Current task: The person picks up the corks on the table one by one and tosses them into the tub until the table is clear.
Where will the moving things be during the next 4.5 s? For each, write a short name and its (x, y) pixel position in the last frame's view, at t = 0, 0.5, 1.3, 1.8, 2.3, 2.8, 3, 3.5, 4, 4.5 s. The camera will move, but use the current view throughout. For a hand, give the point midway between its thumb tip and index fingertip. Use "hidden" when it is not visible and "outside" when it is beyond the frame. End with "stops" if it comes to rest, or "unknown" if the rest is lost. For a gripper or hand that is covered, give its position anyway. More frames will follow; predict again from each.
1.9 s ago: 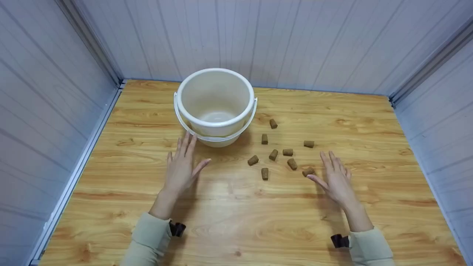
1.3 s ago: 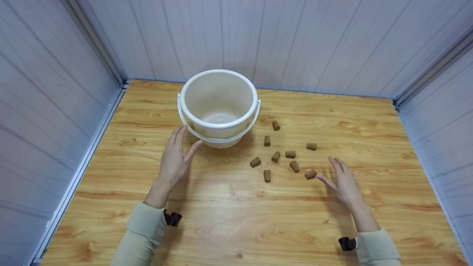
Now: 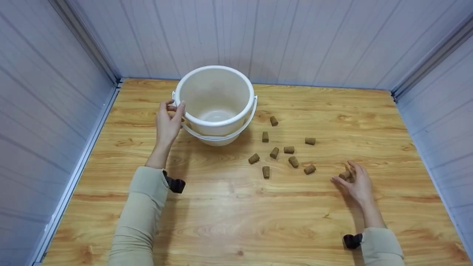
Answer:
brown cork: (345, 175) (345, 175) (345, 175) (345, 174) (345, 173) (340, 167) (337, 164) (329, 159) (319, 153) (307, 142)
right hand: (339, 168) (343, 172) (344, 174) (345, 174) (344, 171) (339, 166) (336, 164) (327, 158) (317, 153) (305, 142)

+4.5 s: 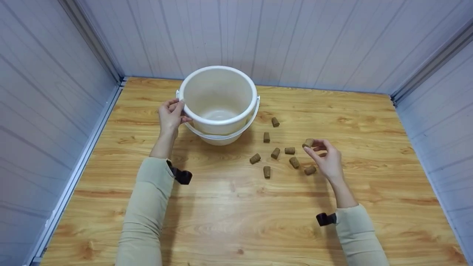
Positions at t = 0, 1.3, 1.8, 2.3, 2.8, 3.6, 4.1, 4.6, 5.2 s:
brown cork: (308, 143) (267, 110) (248, 101) (232, 95) (226, 91) hidden hidden hidden hidden
right hand: (306, 143) (265, 109) (246, 101) (230, 95) (224, 90) (233, 88) (241, 96) (251, 111) (259, 135)

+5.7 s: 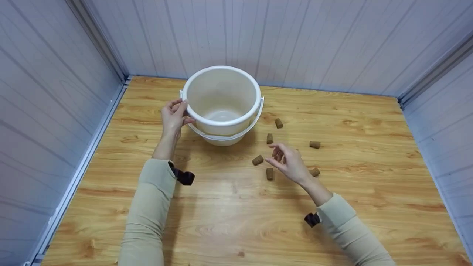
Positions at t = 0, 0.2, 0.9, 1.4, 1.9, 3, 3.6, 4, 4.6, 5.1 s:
brown cork: (270, 174) (270, 174) (270, 174) (270, 174) (270, 173) (270, 173) (270, 167) (268, 161) (266, 147) (264, 135)
right hand: (265, 152) (266, 157) (267, 167) (268, 172) (266, 172) (266, 173) (266, 168) (265, 162) (263, 148) (261, 135)

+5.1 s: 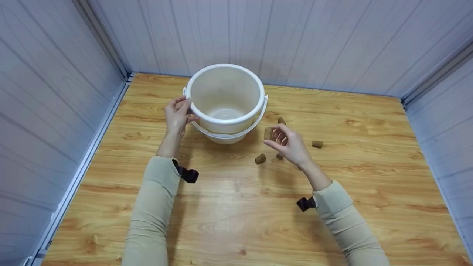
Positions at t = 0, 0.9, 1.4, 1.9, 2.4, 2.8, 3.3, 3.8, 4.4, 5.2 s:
brown cork: (268, 134) (255, 107) (245, 93) (240, 87) hidden hidden hidden hidden hidden hidden
left hand: (187, 97) (187, 96) (187, 97) (187, 97) (186, 97) (187, 97) (188, 99) (197, 110) stops
right hand: (264, 134) (251, 108) (241, 94) (238, 88) (236, 83) (239, 86) (241, 91) (249, 109) (255, 136) (256, 153)

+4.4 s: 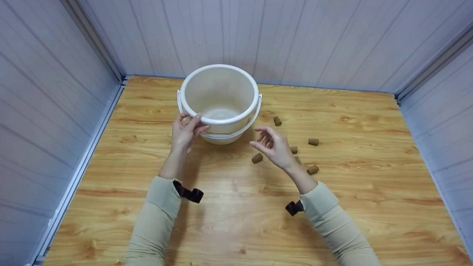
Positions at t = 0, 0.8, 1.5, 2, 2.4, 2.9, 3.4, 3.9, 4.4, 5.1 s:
brown cork: (257, 158) (257, 158) (257, 157) (257, 157) (258, 157) (258, 157) (259, 152) (259, 148) (256, 142) (249, 115)
right hand: (250, 135) (252, 152) (255, 157) (253, 157) (254, 158) (255, 157) (255, 154) (256, 149) (253, 142) (246, 115)

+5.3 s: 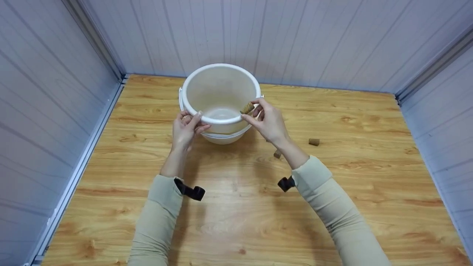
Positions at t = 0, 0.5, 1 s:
brown cork: (247, 108) (241, 98) (237, 89)
right hand: (243, 109) (237, 98) (234, 90)

